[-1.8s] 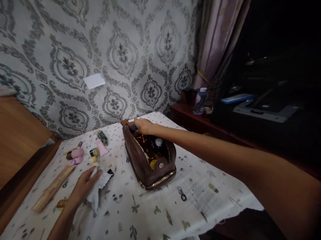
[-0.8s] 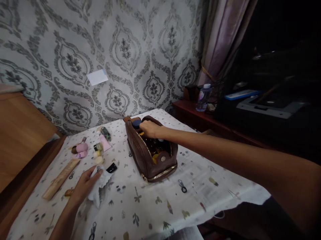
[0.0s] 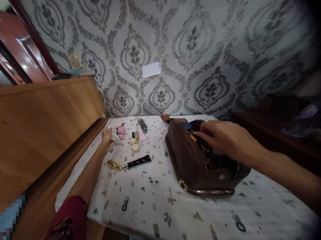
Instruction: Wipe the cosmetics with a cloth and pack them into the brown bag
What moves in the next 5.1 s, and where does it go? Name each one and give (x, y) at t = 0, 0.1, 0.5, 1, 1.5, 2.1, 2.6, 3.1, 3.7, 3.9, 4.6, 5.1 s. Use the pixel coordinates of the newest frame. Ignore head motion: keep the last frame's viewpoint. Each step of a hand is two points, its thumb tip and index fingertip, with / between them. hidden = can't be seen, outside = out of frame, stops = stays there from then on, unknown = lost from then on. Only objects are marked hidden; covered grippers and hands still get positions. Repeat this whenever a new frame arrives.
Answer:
white cloth: hidden hidden hidden (131, 154) (141, 176) (131, 182) (150, 173) (142, 172) (147, 170) (146, 172) (139, 172) (141, 176)
pink jar: (121, 131) (121, 131) (126, 135) (136, 142) (147, 167) (144, 173) (146, 173) (148, 172) (155, 172) (154, 174) (147, 171) (148, 176)
right hand: (196, 133)/(205, 138) (195, 138)/(202, 146) (155, 186)/(159, 197) (148, 158)/(147, 159) (143, 176)/(143, 161) (144, 184)/(142, 165) (150, 180)/(145, 172) (146, 181)/(145, 167) (148, 180)/(149, 157) (149, 183)/(149, 154) (144, 184)/(148, 165) (150, 168)/(148, 175)

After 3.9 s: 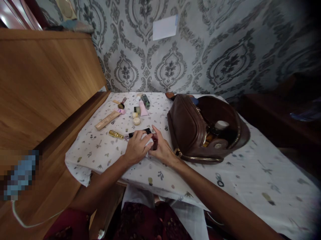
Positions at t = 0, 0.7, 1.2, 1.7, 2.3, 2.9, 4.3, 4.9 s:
white cloth: (147, 140) (140, 139) (143, 142) (143, 143) (138, 143) (137, 140) (137, 133) (141, 136)
pink jar: (154, 143) (148, 139) (149, 143) (148, 140) (143, 143) (144, 138) (149, 137) (151, 138)
left hand: (152, 142)/(153, 135) (148, 143)/(144, 128) (153, 153)/(151, 133) (146, 137)/(148, 137) (140, 130)/(143, 139) (134, 125)/(139, 128) (140, 131)/(142, 130) (142, 130)/(145, 127)
right hand: (149, 149)/(151, 125) (144, 148)/(149, 135) (152, 136)/(149, 142) (145, 145)/(149, 139) (144, 150)/(141, 136) (147, 143)/(145, 131) (149, 141)/(150, 133) (150, 141)/(148, 130)

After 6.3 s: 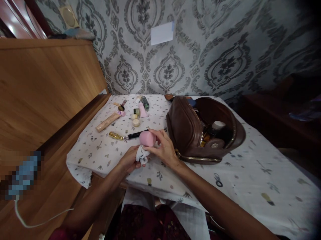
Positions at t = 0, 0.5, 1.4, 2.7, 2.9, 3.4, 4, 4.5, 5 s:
white cloth: (142, 155) (141, 144) (133, 141) (142, 147) (150, 143) hidden hidden hidden hidden
pink jar: (147, 139) (150, 144) (146, 143) (205, 112) (205, 110) (197, 118) (195, 124) (194, 121) (197, 123)
left hand: (149, 147)/(147, 152) (140, 141)/(141, 143) (136, 140)/(136, 142) (144, 141)/(140, 143) (151, 138)/(155, 135) (179, 137)/(201, 130) (179, 138)/(201, 130) (178, 139)/(201, 131) (176, 140)/(200, 131)
right hand: (143, 145)/(147, 130) (141, 151)/(149, 142) (144, 151)/(147, 138) (207, 118)/(206, 101) (207, 117)/(205, 99) (205, 123)/(199, 114) (200, 121)/(200, 121) (199, 120)/(199, 117) (213, 130)/(213, 136)

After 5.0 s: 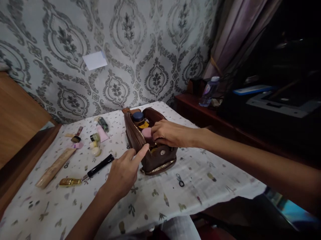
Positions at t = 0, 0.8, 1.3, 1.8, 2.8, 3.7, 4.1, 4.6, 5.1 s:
white cloth: hidden hidden (134, 168) hidden hidden (105, 171) (112, 170) (129, 134) (119, 147)
small jar with dark green lid: (95, 137) (95, 137) (95, 137) (95, 137) (117, 171) (114, 173) (114, 176) (108, 176) (111, 174)
left hand: (132, 161)/(147, 144) (133, 160)/(147, 146) (129, 163)/(138, 148) (91, 141)/(94, 139) (102, 177)/(109, 167) (110, 170)/(113, 160) (116, 169)/(116, 163) (130, 135)/(134, 123) (118, 144)/(121, 137)

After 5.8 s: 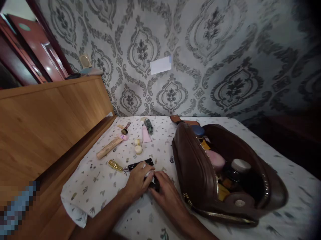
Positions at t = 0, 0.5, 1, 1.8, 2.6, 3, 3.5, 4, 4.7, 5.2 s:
white cloth: (150, 175) hidden hidden hidden (147, 173) (142, 172) (133, 150) hidden hidden hidden
small jar with dark green lid: (155, 183) (149, 179) (150, 179) (140, 166) stops
green bottle: (149, 127) (149, 127) (148, 123) (150, 127) (149, 180) (149, 180) (148, 178) (149, 183) (149, 180) (148, 179)
cream-colored tube: (143, 121) (143, 121) (143, 121) (143, 121) (143, 121) (143, 121) (143, 121) (144, 120) (138, 116) hidden
left hand: (153, 171)/(156, 170) (148, 145)/(152, 143) (150, 132)/(153, 130) (146, 125)/(146, 122) (155, 167)/(153, 172) (150, 168)/(152, 169) (135, 139)/(138, 144) (141, 121)/(138, 120) (137, 118)/(136, 120) unknown
right hand: (153, 188)/(148, 176) (151, 188)/(148, 173) (151, 190)/(148, 173) (150, 180)/(150, 162) (143, 186)/(145, 172) (145, 187)/(144, 172) (145, 188)/(144, 172) (147, 193)/(145, 168) (141, 194)/(145, 168) (142, 190)/(144, 167)

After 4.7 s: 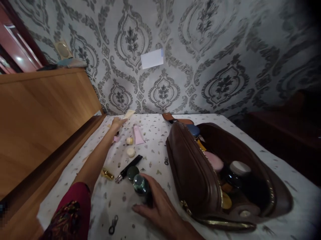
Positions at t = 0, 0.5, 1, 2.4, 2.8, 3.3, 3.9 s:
white cloth: hidden hidden hidden (122, 211) (144, 232) (124, 197) (109, 187)
green bottle: (143, 189) (142, 190) (140, 188) (142, 164) stops
cream-colored tube: (128, 115) hidden hidden (157, 202) (155, 215) outside outside
right hand: (135, 208)/(138, 176) (136, 206)/(137, 176) (144, 192)/(141, 172) (143, 201)/(137, 191) (140, 204)/(127, 189) (128, 226)/(121, 221) outside/(122, 218)

